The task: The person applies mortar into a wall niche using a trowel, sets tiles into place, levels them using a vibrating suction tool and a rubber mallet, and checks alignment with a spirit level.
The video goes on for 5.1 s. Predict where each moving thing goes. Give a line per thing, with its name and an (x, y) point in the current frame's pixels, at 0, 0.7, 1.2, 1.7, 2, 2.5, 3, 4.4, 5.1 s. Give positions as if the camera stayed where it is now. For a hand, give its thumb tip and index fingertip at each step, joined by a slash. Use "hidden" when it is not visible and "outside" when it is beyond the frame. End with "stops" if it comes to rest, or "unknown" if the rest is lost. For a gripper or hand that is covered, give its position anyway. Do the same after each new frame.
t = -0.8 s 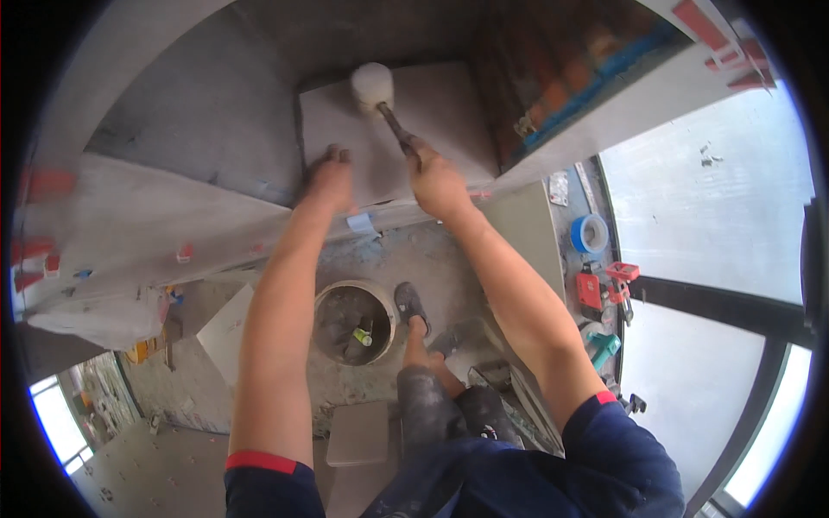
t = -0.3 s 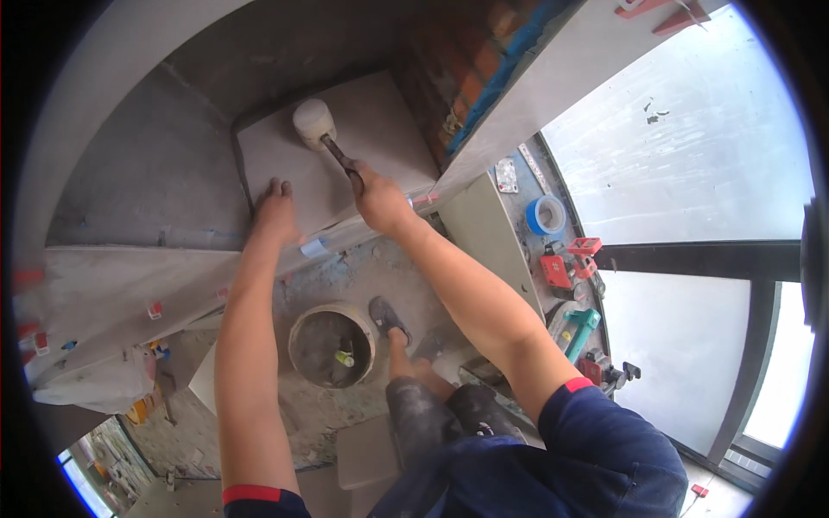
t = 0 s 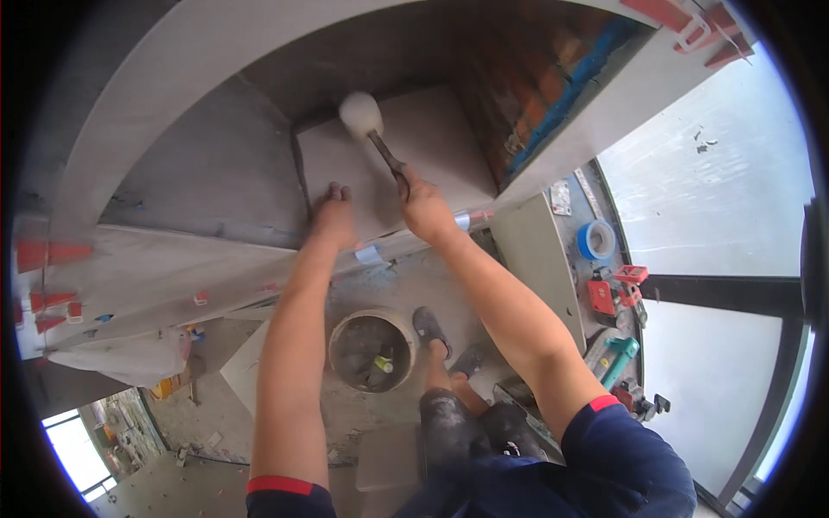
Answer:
white-headed rubber mallet: (380, 145) (369, 152) (400, 162) (423, 175) (427, 176) (405, 195) (488, 311) (560, 237) (560, 237)
long metal spirit level: hidden hidden hidden hidden hidden hidden (584, 430) (563, 445) (599, 439)
left hand: (352, 246)/(341, 187) (353, 227)/(338, 184) (359, 217)/(340, 175) (355, 218)/(337, 175) (345, 234)/(338, 179) (342, 250)/(343, 184) (333, 246)/(336, 184) (410, 347)/(393, 308) (534, 439)/(555, 383)
right hand: (402, 183)/(402, 170) (391, 188)/(392, 174) (411, 207)/(410, 185) (439, 225)/(438, 213) (443, 218)/(442, 207) (427, 233)/(423, 222) (491, 350)/(497, 354) (601, 460)/(586, 464) (593, 442)/(610, 424)

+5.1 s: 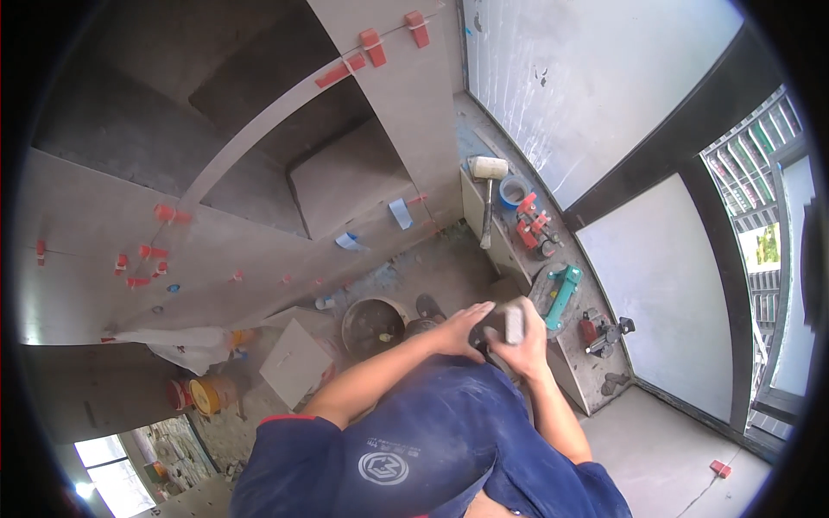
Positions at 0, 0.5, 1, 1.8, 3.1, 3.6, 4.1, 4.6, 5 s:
long metal spirit level: (508, 332) (378, 252) (378, 220) (387, 229) (422, 280) (539, 371) (563, 410) (551, 402) (552, 402)
left hand: (482, 358)/(492, 306) (372, 235)/(376, 241) (358, 185)/(353, 200) (356, 184)/(346, 199) (365, 245)/(377, 234) (504, 377)/(526, 365) (393, 309)/(399, 303) (404, 326)/(405, 317) (392, 338)/(392, 330)
right hand: (495, 330)/(505, 312) (445, 348)/(463, 317) (423, 331)/(435, 326) (412, 327)/(431, 330) (449, 361)/(468, 347) (506, 364)/(535, 364) (571, 421)/(571, 427) (574, 425)/(562, 430) (562, 405)/(554, 414)

